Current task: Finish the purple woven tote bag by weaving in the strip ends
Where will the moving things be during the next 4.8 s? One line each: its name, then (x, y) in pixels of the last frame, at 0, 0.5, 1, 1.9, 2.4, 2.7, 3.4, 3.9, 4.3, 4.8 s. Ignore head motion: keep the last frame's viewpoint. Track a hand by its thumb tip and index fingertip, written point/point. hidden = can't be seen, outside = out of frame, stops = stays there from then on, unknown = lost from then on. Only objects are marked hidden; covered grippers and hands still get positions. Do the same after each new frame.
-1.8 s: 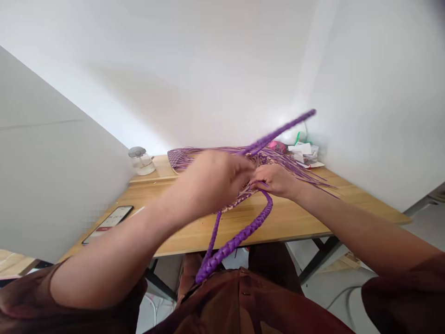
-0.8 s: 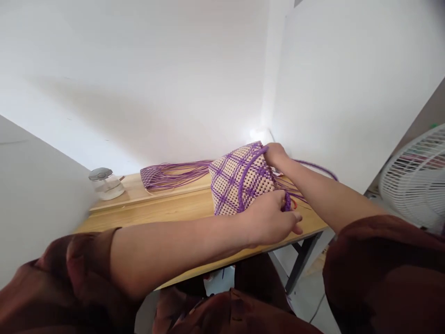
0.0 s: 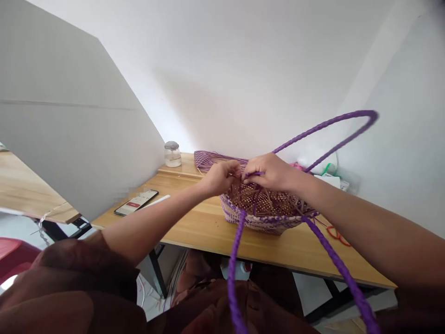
purple and cream woven tote bag: (266, 204) (267, 220) (264, 217) (263, 212) (264, 213) (263, 215) (264, 211) (262, 210) (264, 208) (262, 212)
left hand: (238, 182)/(241, 178) (238, 183)/(248, 176) (245, 179)/(246, 178) (247, 176)/(246, 175) (246, 172)/(247, 172) (246, 172)/(244, 173) (246, 171)/(243, 171) stops
right hand: (247, 180)/(243, 184) (244, 173)/(240, 174) (240, 166)/(238, 165) (244, 164)/(247, 169) (245, 183)/(247, 188) (229, 193)/(227, 195) (248, 177)/(246, 179) (245, 176)/(245, 179) (244, 167)/(245, 170) (249, 193)/(241, 197)

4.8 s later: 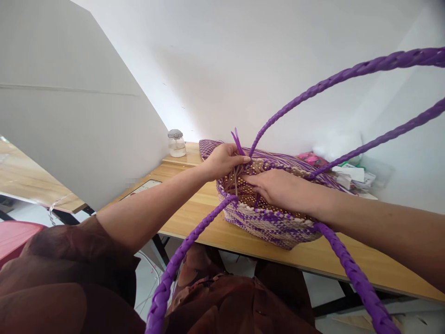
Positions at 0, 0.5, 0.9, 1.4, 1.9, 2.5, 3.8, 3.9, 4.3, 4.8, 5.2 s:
right hand: (258, 187)/(248, 191) (249, 180)/(242, 182) (252, 162)/(245, 163) (254, 160)/(244, 153) (255, 166)/(248, 168) (250, 164)/(247, 165) (251, 164)/(247, 172) (250, 164)/(246, 172) (250, 163)/(246, 169) (251, 164)/(252, 167) (251, 164)/(252, 166)

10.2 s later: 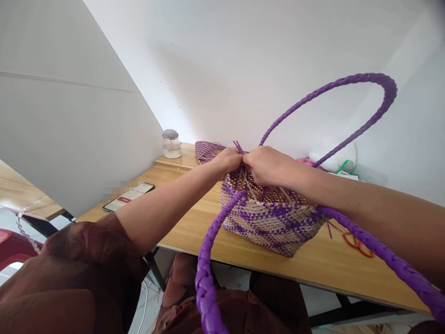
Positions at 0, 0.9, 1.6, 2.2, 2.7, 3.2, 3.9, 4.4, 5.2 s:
purple and cream woven tote bag: (271, 209) (271, 208) (270, 208) (271, 206) (272, 207) (274, 205) (270, 202) (268, 201) (275, 199)
left hand: (247, 163)/(254, 162) (251, 161)/(254, 162) (251, 160)/(252, 162) (246, 154)/(247, 159) (246, 154)/(247, 157) (246, 152)/(246, 153) (245, 147)/(246, 149) (249, 148)/(249, 150) (245, 150)/(247, 153)
right hand: (254, 170)/(250, 171) (254, 167)/(252, 171) (254, 168)/(249, 169) (246, 187)/(250, 193) (250, 193)/(254, 201) (236, 191)/(234, 196) (253, 169)/(261, 177) (250, 167)/(254, 170) (243, 178)/(247, 183)

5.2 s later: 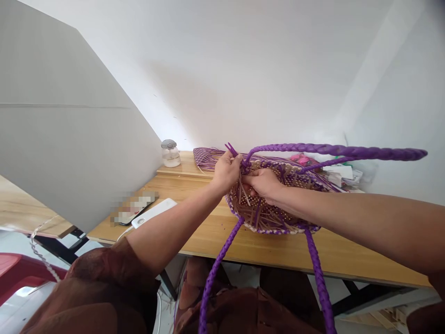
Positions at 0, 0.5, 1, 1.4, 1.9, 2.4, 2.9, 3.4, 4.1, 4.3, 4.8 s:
purple and cream woven tote bag: (272, 198) (275, 193) (277, 195) (278, 197) (280, 203) (291, 238) (291, 243) (308, 257) (313, 262) stops
right hand: (241, 180)/(245, 185) (242, 188)/(244, 186) (243, 185)/(245, 185) (243, 185)/(246, 186) (235, 192)/(239, 192) (259, 163)/(254, 166) (261, 183)/(257, 188) (270, 184)/(265, 188) (288, 189)/(283, 194) (282, 188)/(275, 187) (272, 194)/(273, 187)

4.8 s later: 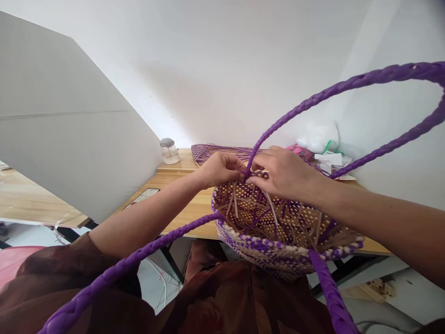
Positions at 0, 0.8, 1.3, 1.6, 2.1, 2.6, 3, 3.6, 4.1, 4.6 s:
purple and cream woven tote bag: (280, 226) (281, 227) (279, 227) (280, 227) (277, 227) (276, 228) (273, 231) (269, 228) (269, 230) (267, 227)
left hand: (245, 177)/(248, 175) (241, 175)/(243, 174) (249, 176)/(251, 172) (249, 173)/(250, 174) (248, 172)/(245, 173) (248, 172)/(246, 176) (250, 174)/(239, 181) (248, 176)/(248, 184) (245, 178)/(245, 183) (246, 177)/(244, 184)
right hand: (250, 177)/(252, 172) (250, 168)/(247, 171) (247, 161)/(236, 164) (255, 153)/(257, 154) (268, 190)/(263, 195) (270, 170)/(262, 175) (253, 185)/(263, 190) (247, 179)/(248, 179) (244, 180)/(245, 181) (247, 186)/(250, 188)

